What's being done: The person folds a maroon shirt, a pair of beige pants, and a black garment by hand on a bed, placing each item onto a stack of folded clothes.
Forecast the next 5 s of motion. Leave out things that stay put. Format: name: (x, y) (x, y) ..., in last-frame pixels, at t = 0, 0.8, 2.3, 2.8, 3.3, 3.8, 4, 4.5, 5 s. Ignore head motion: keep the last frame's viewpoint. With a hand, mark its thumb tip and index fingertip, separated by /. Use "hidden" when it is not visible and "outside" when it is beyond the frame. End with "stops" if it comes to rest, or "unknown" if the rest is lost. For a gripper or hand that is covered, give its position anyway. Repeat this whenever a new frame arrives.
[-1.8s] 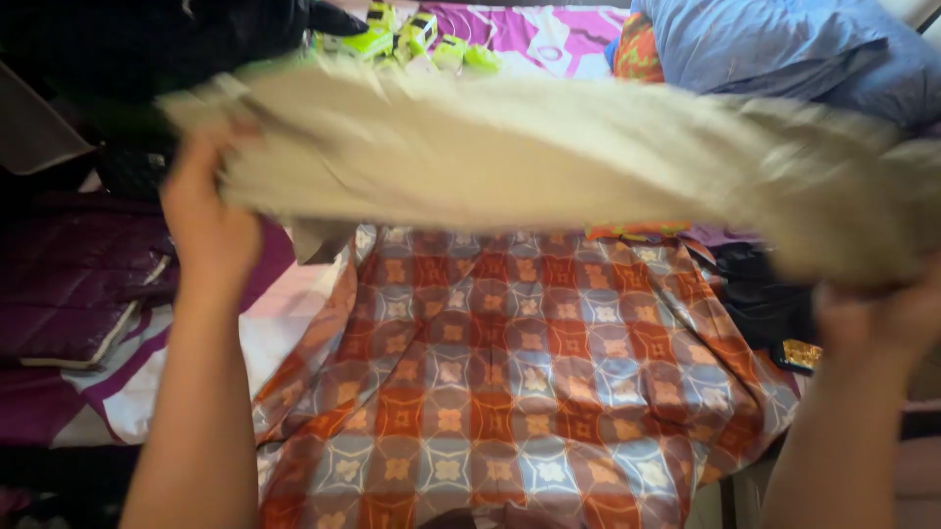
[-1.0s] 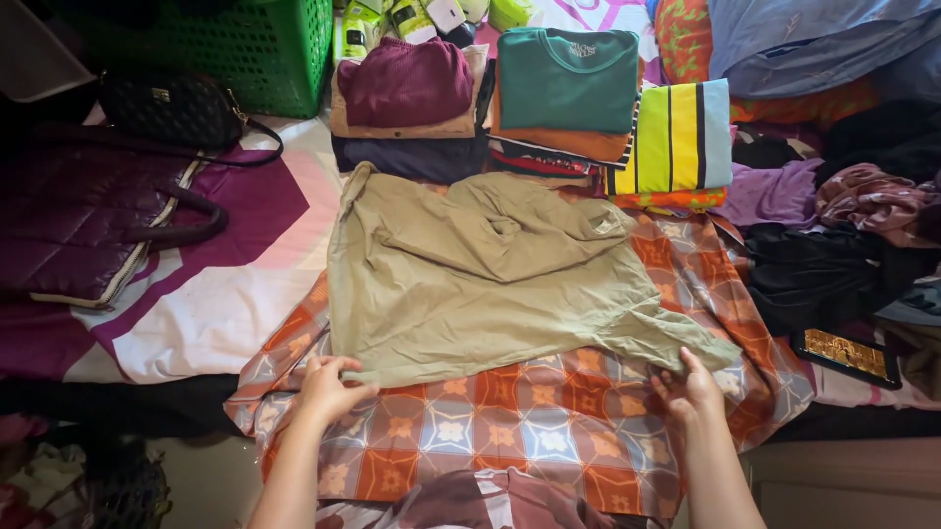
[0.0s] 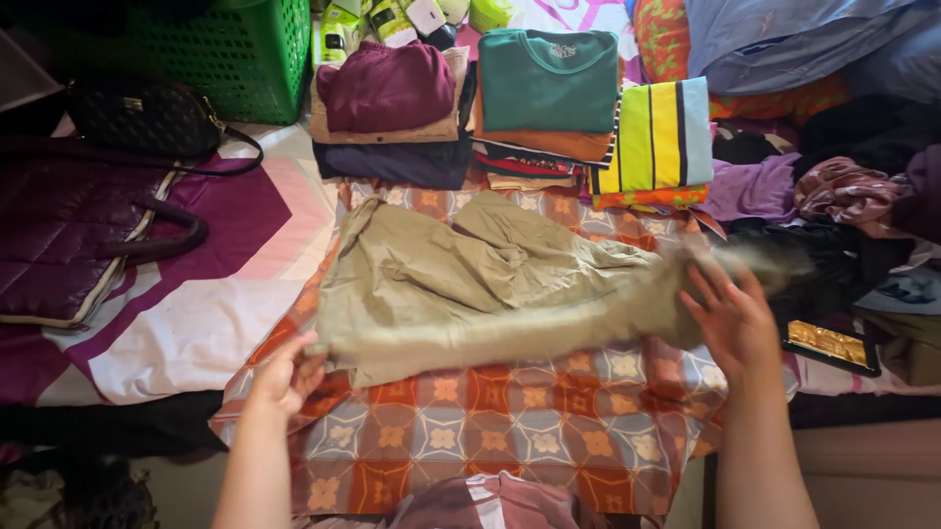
beige button-up shirt: (507, 294) (498, 294) (509, 325) (509, 330) (516, 299) (520, 318) (520, 322) (520, 295) (519, 335)
left hand: (310, 337)/(314, 336) (352, 362)/(344, 369) (372, 359)/(361, 334) (386, 370)/(356, 332) (384, 365)/(357, 330) (378, 278)/(381, 260) (398, 272)/(401, 244) (371, 215)/(369, 198) (350, 358)/(347, 333)
right hand: (729, 289)/(722, 265) (690, 285)/(680, 293) (621, 347)/(628, 327) (584, 287)/(615, 268) (681, 185)/(677, 185) (662, 257)/(662, 251) (644, 272)/(638, 269) (704, 201)/(704, 196) (700, 319)/(689, 313)

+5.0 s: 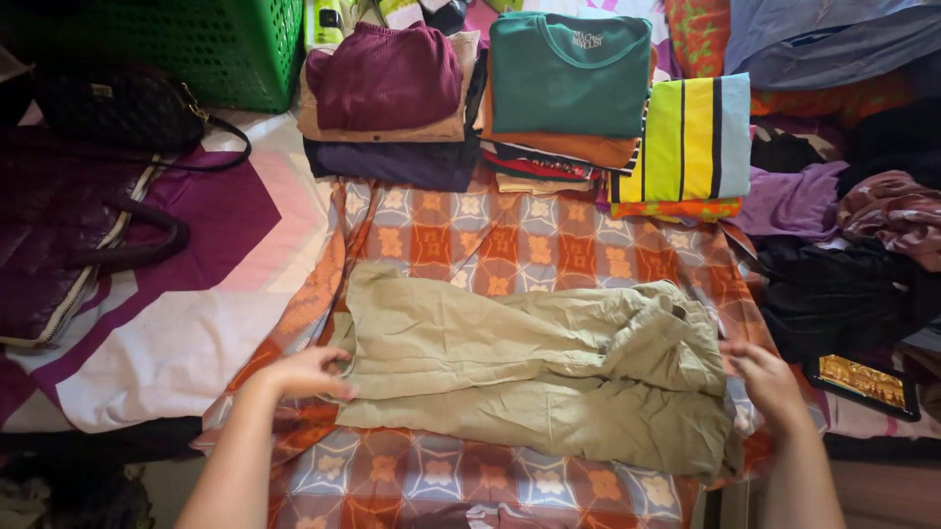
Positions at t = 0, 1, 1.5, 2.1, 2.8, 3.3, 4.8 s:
beige button-up shirt: (529, 367) (531, 369) (533, 368) (535, 326) (539, 324) (545, 314) (532, 334)
left hand: (345, 390)/(343, 358) (338, 397)/(326, 406) (385, 300)/(369, 281) (410, 279)/(367, 227) (368, 231)/(379, 227) (399, 218)/(404, 208) (388, 304)/(354, 286)
right hand: (732, 357)/(719, 347) (742, 441)/(725, 422) (671, 303)/(685, 296) (666, 294)/(705, 277) (720, 314)/(711, 291) (730, 315)/(726, 296) (629, 332)/(666, 307)

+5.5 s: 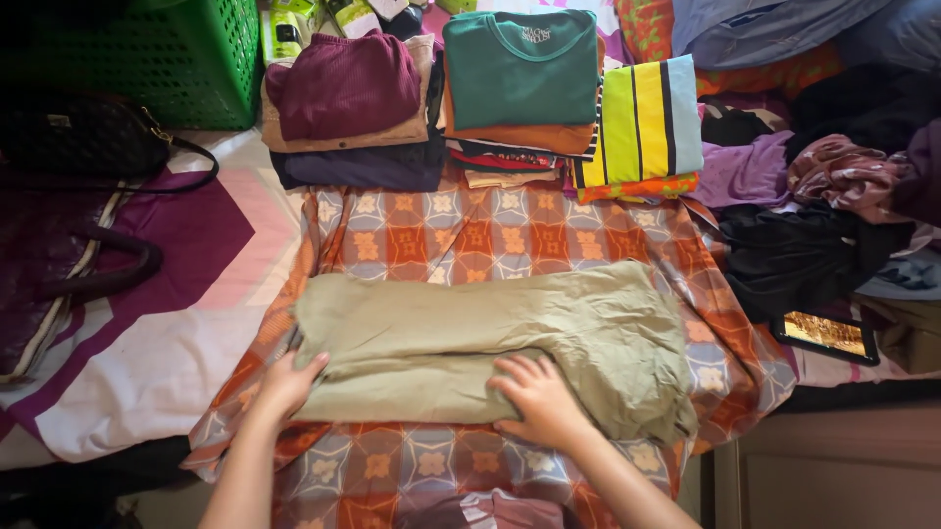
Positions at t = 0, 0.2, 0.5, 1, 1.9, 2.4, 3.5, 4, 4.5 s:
beige button-up shirt: (493, 350) (481, 363) (486, 362) (541, 361) (529, 354) (575, 366) (492, 340) stops
left hand: (326, 356)/(314, 356) (311, 397)/(296, 395) (332, 368)/(319, 350) (485, 374)/(469, 336) (483, 358)/(467, 326) (557, 388)/(544, 377) (438, 347)/(408, 313) (430, 360)/(417, 325) (426, 356)/(432, 323)
right hand: (504, 423)/(496, 383) (497, 441)/(492, 422) (496, 440)/(489, 406) (575, 373)/(592, 348) (549, 381)/(546, 365) (588, 420)/(608, 384) (571, 357)/(592, 327) (482, 314)/(475, 299) (512, 306)/(495, 279)

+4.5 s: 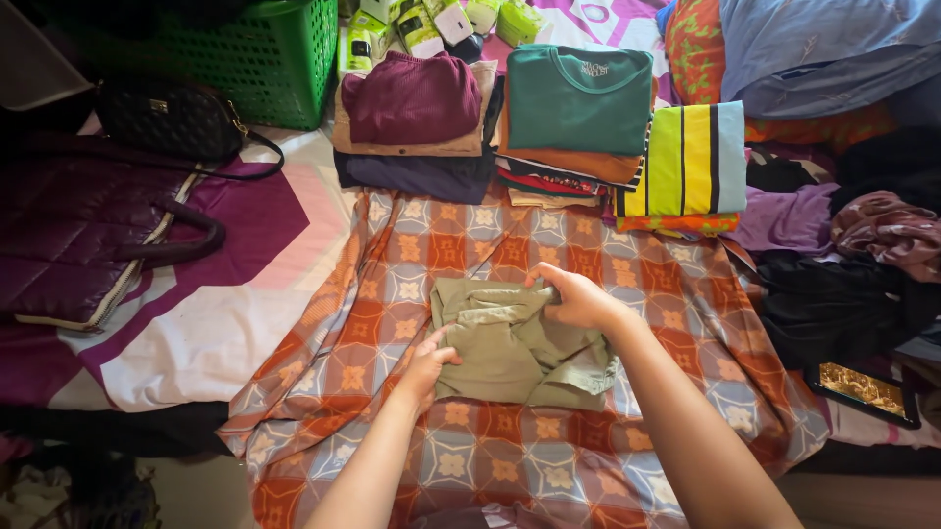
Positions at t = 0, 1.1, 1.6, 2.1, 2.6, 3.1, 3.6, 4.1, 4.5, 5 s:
beige button-up shirt: (518, 345) (517, 345) (516, 351) (510, 352) (505, 348) (509, 345) (498, 340) (499, 335) (486, 332) (500, 332)
left hand: (454, 355)/(462, 325) (470, 305)/(483, 305) (476, 322)/(483, 305) (478, 357)/(477, 348) (447, 342)/(446, 337) (476, 340)/(454, 312) (438, 335)/(421, 312) (448, 298)/(433, 293) (418, 319)/(412, 315) (514, 346)/(520, 307)
right hand: (544, 315)/(530, 287) (560, 319)/(561, 294) (492, 335)/(514, 326) (496, 339)/(498, 321) (539, 326)/(558, 315) (592, 381)/(606, 357) (524, 361)/(523, 325) (562, 330)/(569, 325) (538, 325)/(564, 300) (533, 347)/(528, 304)

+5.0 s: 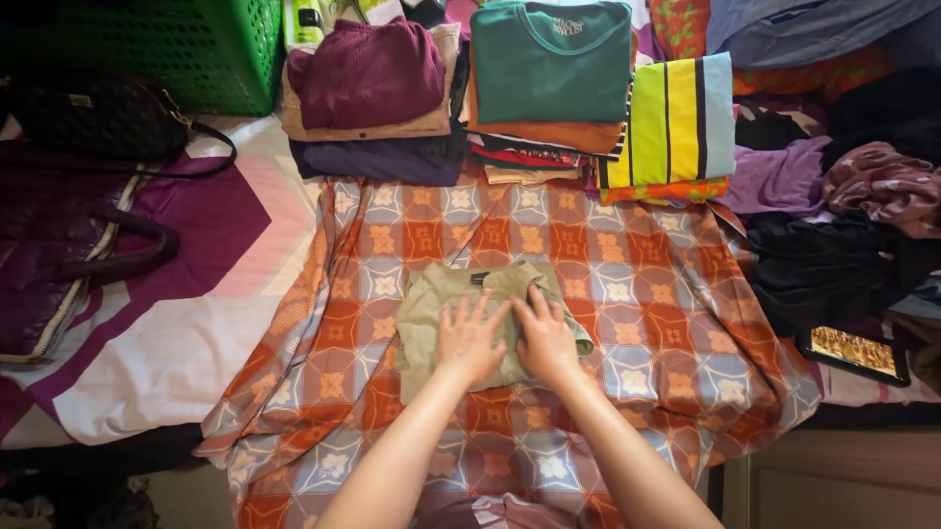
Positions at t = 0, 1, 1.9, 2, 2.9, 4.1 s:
beige button-up shirt: (488, 329) (479, 330) (486, 341) (487, 347) (474, 338) (398, 45)
left hand: (503, 343)/(507, 302) (499, 346)/(476, 297) (449, 372)/(413, 315) (447, 372)/(411, 320) (317, 334)/(269, 298) (355, 332)/(312, 314)
right hand: (523, 342)/(515, 297) (550, 341)/(544, 342) (542, 344)/(551, 323) (548, 347)/(560, 325) (499, 356)/(492, 346) (435, 83)/(419, 72)

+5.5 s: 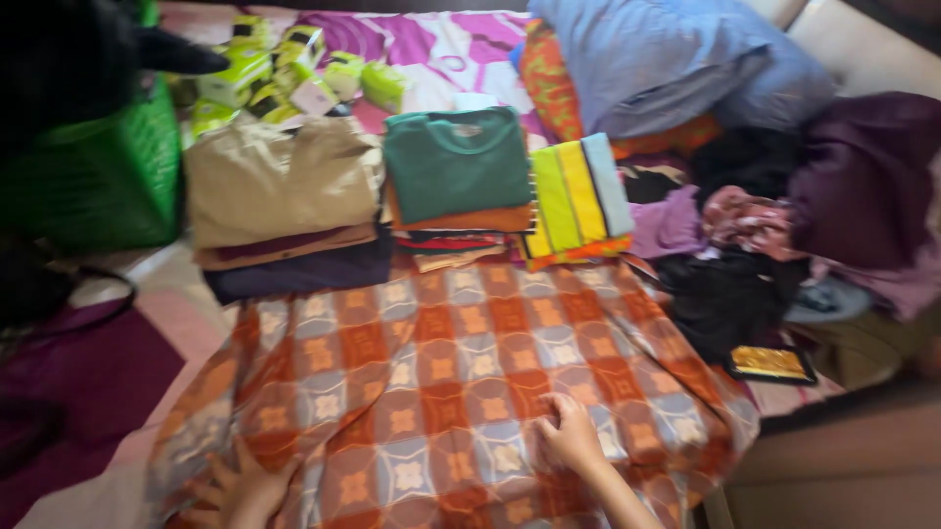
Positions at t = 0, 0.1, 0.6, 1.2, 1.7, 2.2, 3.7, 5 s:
long black garment: (728, 298) (728, 298) (728, 298) (735, 297) (701, 339) (690, 350) (485, 384) (483, 431)
left hand: (304, 449)/(234, 433) (316, 438)/(263, 414) (459, 407)/(428, 379) (462, 412)/(430, 381) (547, 367)/(558, 368) (561, 414)/(566, 414) (261, 477)/(240, 445) outside/(479, 506)
right hand: (541, 420)/(544, 400) (547, 429)/(549, 406) (694, 339)/(726, 335) (681, 346)/(683, 305) (625, 450)/(615, 385) (576, 526)/(543, 487) (524, 457)/(527, 413) outside/(482, 526)

